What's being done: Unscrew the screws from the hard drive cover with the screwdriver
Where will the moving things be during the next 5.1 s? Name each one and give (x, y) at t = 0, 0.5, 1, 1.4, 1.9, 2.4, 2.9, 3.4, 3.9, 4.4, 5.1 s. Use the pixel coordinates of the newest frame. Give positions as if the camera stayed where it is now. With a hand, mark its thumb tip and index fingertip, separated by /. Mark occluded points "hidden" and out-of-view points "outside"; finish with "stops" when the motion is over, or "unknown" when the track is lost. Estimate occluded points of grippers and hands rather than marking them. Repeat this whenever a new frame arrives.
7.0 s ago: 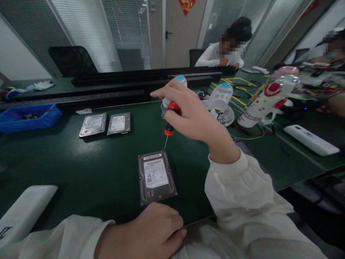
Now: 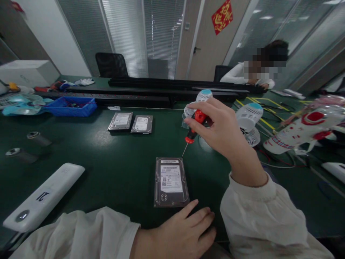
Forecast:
right hand: (186, 119)/(185, 108) (187, 119)/(183, 106) (187, 118)/(181, 108) (192, 116)/(185, 101) (193, 118)/(184, 97) (194, 123)/(184, 101) (199, 120)/(189, 102) (195, 117)/(191, 100) (191, 119)/(187, 104) (200, 121)/(191, 103) (197, 119)/(185, 113)

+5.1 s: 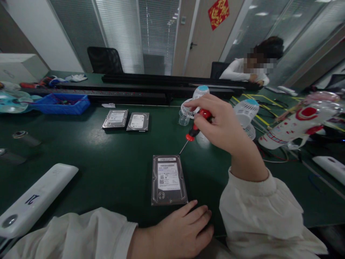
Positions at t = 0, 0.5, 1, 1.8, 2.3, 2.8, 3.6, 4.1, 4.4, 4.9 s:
right hand: (194, 115)/(182, 110) (194, 118)/(182, 98) (194, 117)/(187, 101) (193, 125)/(181, 98) (187, 121)/(184, 110) (193, 117)/(189, 116) (194, 119)/(179, 110) (191, 114)/(179, 108) (194, 117)/(180, 106) (192, 118)/(178, 105)

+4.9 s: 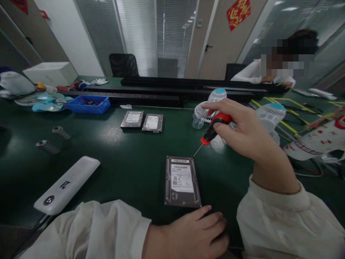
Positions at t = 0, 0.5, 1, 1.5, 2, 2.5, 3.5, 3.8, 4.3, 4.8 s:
right hand: (212, 122)/(198, 108) (213, 121)/(199, 109) (207, 121)/(196, 108) (206, 119)/(198, 109) (204, 121)/(198, 110) (208, 119)/(196, 111) (210, 122)/(196, 106) (212, 119)/(198, 104) (210, 122)/(198, 106) (207, 123)/(195, 107)

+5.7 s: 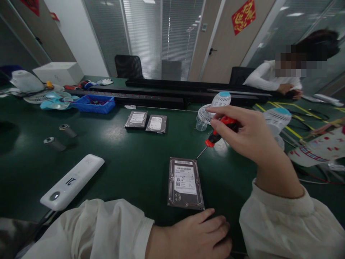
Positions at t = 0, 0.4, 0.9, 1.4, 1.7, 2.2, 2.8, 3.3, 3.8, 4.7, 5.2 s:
right hand: (213, 122)/(203, 112) (213, 124)/(202, 110) (211, 124)/(203, 117) (218, 127)/(203, 115) (213, 124)/(203, 115) (218, 127)/(203, 113) (218, 125)/(205, 109) (216, 126)/(212, 107) (220, 127)/(210, 117) (215, 117)/(211, 106) (220, 119)/(207, 109)

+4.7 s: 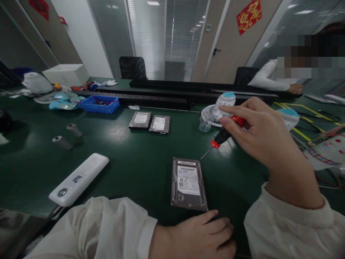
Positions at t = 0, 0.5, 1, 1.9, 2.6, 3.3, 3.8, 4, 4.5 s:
right hand: (220, 118)/(215, 107) (224, 120)/(212, 110) (220, 117)/(208, 107) (214, 128)/(209, 111) (219, 135)/(220, 110) (221, 133)/(213, 114) (212, 127)/(217, 126) (219, 130)/(209, 122) (217, 128)/(208, 117)

